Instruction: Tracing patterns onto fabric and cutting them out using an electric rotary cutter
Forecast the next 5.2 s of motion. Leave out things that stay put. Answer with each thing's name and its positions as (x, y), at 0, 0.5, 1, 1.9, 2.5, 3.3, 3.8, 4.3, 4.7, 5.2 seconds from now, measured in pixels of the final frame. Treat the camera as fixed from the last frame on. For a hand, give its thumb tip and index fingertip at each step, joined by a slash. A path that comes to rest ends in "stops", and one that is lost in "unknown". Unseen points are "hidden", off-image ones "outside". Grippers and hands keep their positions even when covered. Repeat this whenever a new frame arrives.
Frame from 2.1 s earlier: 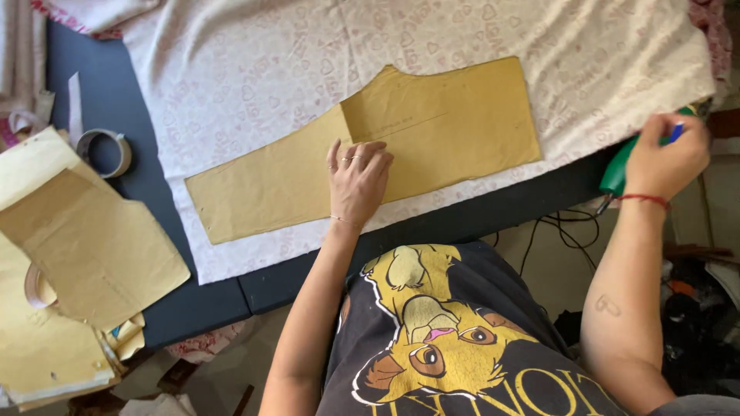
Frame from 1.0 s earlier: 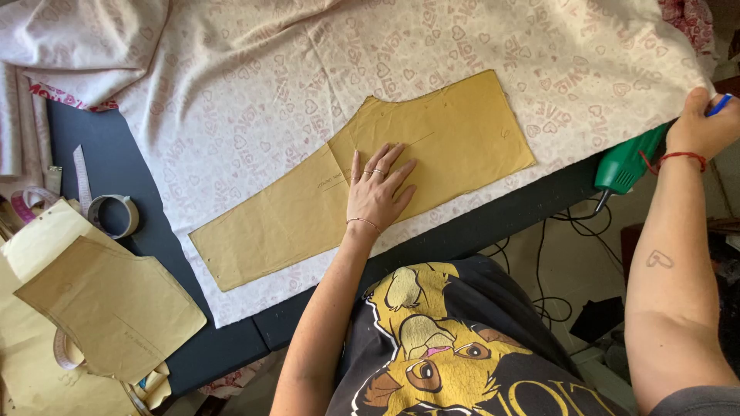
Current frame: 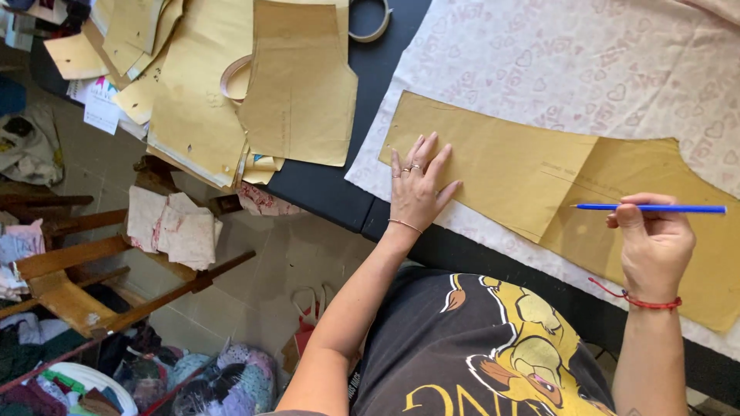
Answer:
blue ballpoint pen: (650, 208) (541, 167) (524, 165) (506, 139) (387, 120) (445, 87) (627, 144) (734, 159) (732, 179) outside
white fabric with pink love print: (590, 98) (590, 98) (601, 89) (624, 96) stops
left hand: (459, 179)/(451, 149) (447, 179)/(434, 134) (374, 144)/(365, 133) (446, 182)/(443, 136) (454, 176)/(450, 155) (447, 180)/(446, 135) (481, 163)/(478, 145) (556, 188)/(581, 171) (557, 218)/(594, 165) (558, 218)/(597, 163)
right hand: (624, 202)/(629, 206) (518, 161)/(542, 135) (506, 158)/(529, 131) (487, 130)/(498, 115) (374, 132)/(378, 127) (430, 84)/(437, 82) (606, 136)/(612, 136) (707, 148)/(715, 150) (726, 163)/(729, 166) outside

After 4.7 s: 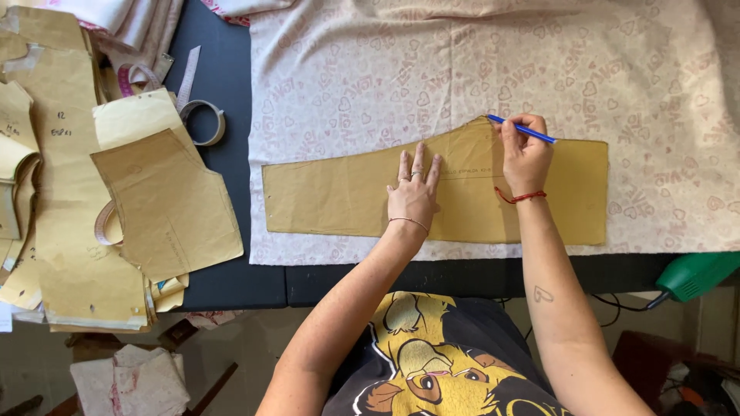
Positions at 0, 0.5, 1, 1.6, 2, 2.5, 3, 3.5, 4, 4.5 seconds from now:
blue ballpoint pen: (520, 128) (647, 152) (547, 240) (652, 244) (451, 248) (292, 233) (485, 234) (468, 219) (369, 223) (370, 241)
brown paper trouser pattern with pocket cutout: (164, 196) (164, 196) (164, 196) (164, 196) (164, 196) (164, 196) (164, 196) (164, 196) (198, 192) (200, 196)
pink and white measuring tape: (133, 81) (133, 81) (133, 81) (133, 81) (133, 81) (133, 81) (133, 81) (133, 81) (133, 81) (131, 96)
left hand: (435, 212)/(435, 158) (436, 210)/(436, 156) (466, 221)/(438, 157) (470, 224)/(437, 157) (345, 212)/(343, 212) (265, 223)/(276, 225) (262, 224)/(273, 221) (217, 225)/(207, 212) (146, 197)/(131, 167) (126, 119)/(132, 118)
right hand: (509, 119)/(514, 120) (624, 142)/(630, 144) (526, 243)/(526, 242) (627, 242)/(630, 244) (440, 248)/(433, 240) (289, 238)/(282, 238) (476, 239)/(468, 236) (461, 213)/(458, 210) (358, 220)/(357, 213) (362, 235)/(361, 225)

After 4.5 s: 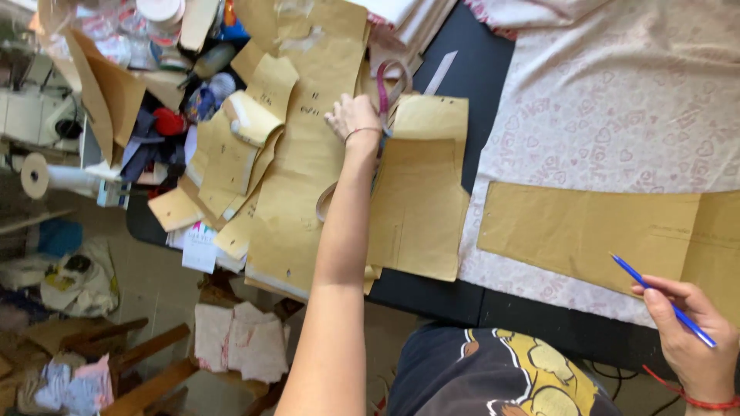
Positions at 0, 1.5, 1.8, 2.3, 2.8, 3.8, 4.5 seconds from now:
blue ballpoint pen: (664, 300) outside outside outside outside outside outside
brown paper trouser pattern: (653, 243) (653, 243) (653, 243) (653, 243) (653, 243) (653, 243) (729, 263)
pink and white measuring tape: (388, 90) outside outside outside outside outside outside
left hand: (372, 109)/(374, 109) outside outside outside outside outside outside
right hand: (651, 290)/(648, 279) outside outside outside outside outside outside

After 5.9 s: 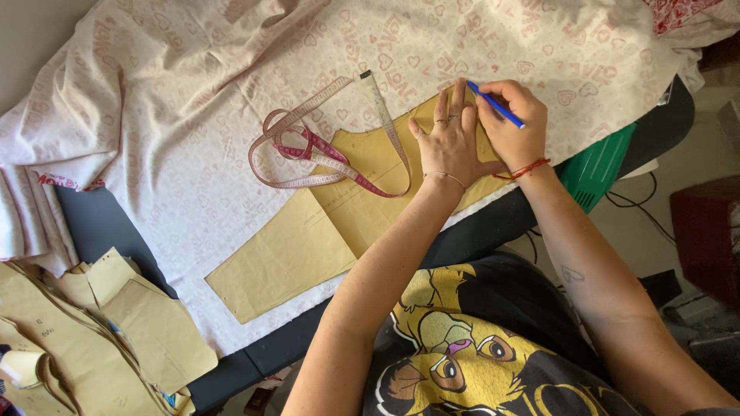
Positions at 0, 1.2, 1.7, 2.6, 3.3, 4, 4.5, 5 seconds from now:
blue ballpoint pen: (495, 104) (505, 100) (492, 126) (492, 126) (492, 126) (492, 126) (520, 74) (537, 43)
brown paper trouser pattern: (364, 202) (344, 213) (324, 258) outside outside hidden hidden hidden
brown paper trouser pattern with pocket cutout: (156, 324) (156, 324) (156, 324) (156, 324) (156, 324) (156, 324) (156, 324) outside
pink and white measuring tape: (312, 148) (282, 143) (80, 305) stops
left hand: (507, 171)/(471, 101) (296, 208)/(292, 188) (220, 275)/(180, 273) outside outside outside (216, 372)/(191, 357) outside
right hand: (482, 98)/(482, 93) (460, 152)/(474, 123) (405, 250)/(410, 244) outside outside (508, 404)/(508, 389) unknown

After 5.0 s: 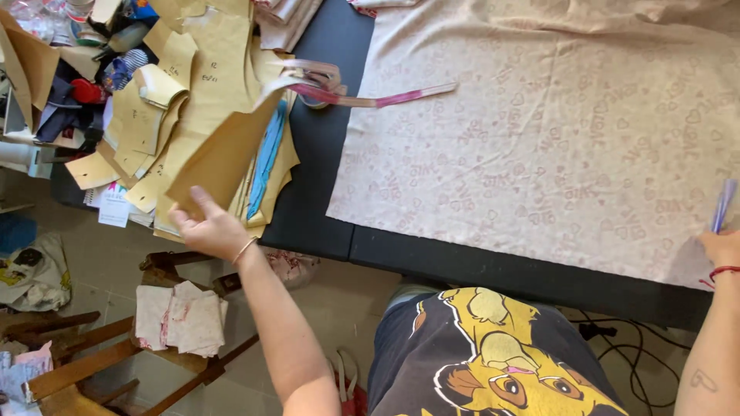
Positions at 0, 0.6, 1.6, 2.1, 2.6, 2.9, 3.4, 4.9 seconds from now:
blue ballpoint pen: (723, 208) (670, 218) (553, 152) (711, 142) outside (735, 141) (733, 146) (728, 155)
brown paper trouser pattern with pocket cutout: (225, 156) (269, 117) (443, 129) (600, 66) (650, 70) (614, 58) (572, 77) (562, 114)
white fabric with pink love print: (543, 127) (543, 127) (543, 127) (543, 127) (543, 127) (543, 127) (543, 127) (537, 170)
left hand: (190, 188)/(191, 202) (318, 145)/(301, 142) (367, 118)/(358, 131) outside outside outside (487, 27)/(504, 15) outside
right hand: (699, 234)/(707, 237) (658, 189)/(638, 200) (538, 115)/(553, 129) (679, 94)/(703, 79) outside (717, 57)/(730, 51) (703, 111)/(719, 119) (698, 135)/(700, 141)

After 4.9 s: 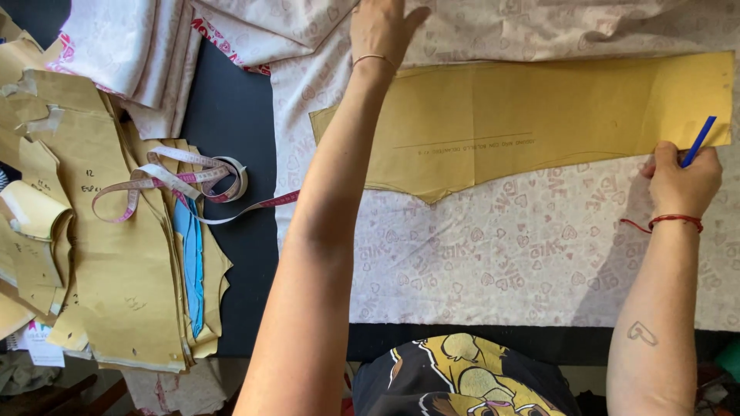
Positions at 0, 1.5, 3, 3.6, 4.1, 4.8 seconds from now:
brown paper trouser pattern with pocket cutout: (515, 121) (503, 119) hidden hidden (503, 106) (509, 114)
white fabric with pink love print: (497, 191) (457, 203) (458, 208) (450, 203) (445, 211) (479, 200)
left hand: (427, 12)/outside (313, 182)/(292, 154) (331, 162)/(304, 149) (310, 130)/(296, 112) (284, 105)/(250, 100) (272, 106)/(259, 65)
right hand: (667, 147)/(669, 153) (661, 158)/(653, 166) unknown

